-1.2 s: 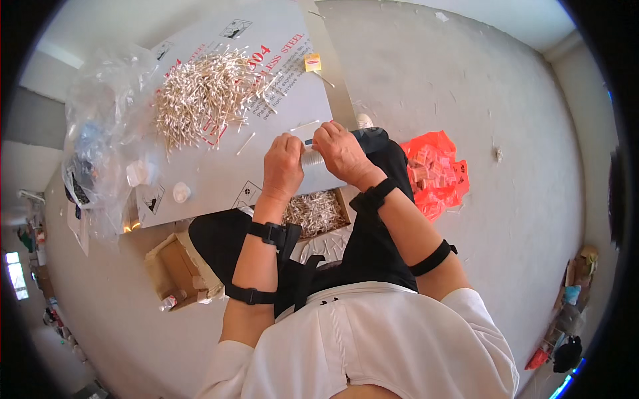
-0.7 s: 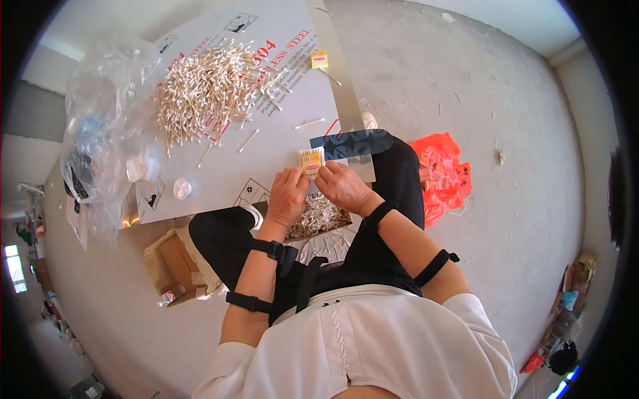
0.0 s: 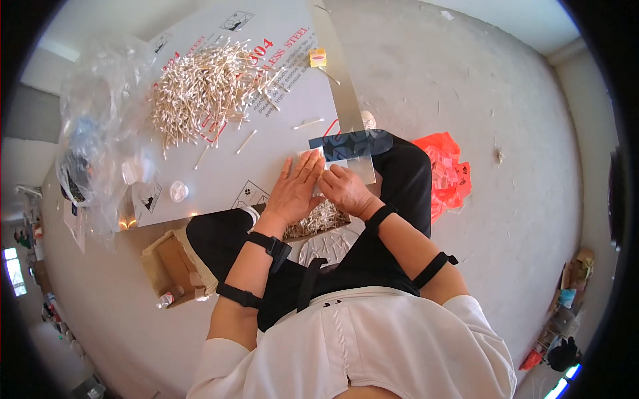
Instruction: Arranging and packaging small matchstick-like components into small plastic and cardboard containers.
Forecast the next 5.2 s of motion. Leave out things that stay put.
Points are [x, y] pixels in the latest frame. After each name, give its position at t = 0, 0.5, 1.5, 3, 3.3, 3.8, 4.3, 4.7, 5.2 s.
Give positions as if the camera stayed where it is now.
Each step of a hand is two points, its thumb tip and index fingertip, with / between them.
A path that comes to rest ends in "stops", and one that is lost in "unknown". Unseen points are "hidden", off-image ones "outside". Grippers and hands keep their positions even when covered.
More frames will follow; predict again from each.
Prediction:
small clear bag of cotton swabs with a yellow label: [312, 161] [311, 162] [315, 202] [297, 197] [310, 191] [311, 171] [314, 171] [316, 175] [313, 177]
left hand: [321, 196]/[320, 157] [313, 200]/[313, 161] [298, 196]/[302, 189] [271, 205]/[275, 198] [288, 195]/[292, 189] [300, 172]/[300, 166] [309, 170]/[311, 167] [303, 171]/[309, 166] [312, 187]/[310, 165]
right hand: [327, 195]/[325, 187] [327, 192]/[328, 187] [333, 196]/[336, 193] [342, 191]/[341, 187] [309, 201]/[302, 173] [324, 166]/[313, 161] [316, 171]/[310, 170] [333, 165]/[314, 167] [348, 163]/[315, 161]

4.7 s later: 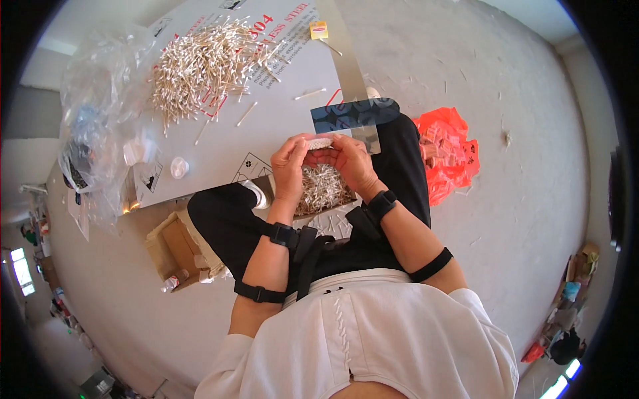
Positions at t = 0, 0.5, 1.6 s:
left hand: [305, 141]/[310, 136] [313, 154]/[310, 130] [318, 146]/[310, 132]
right hand: [335, 134]/[317, 137] [350, 128]/[315, 127] [325, 167]/[315, 152]

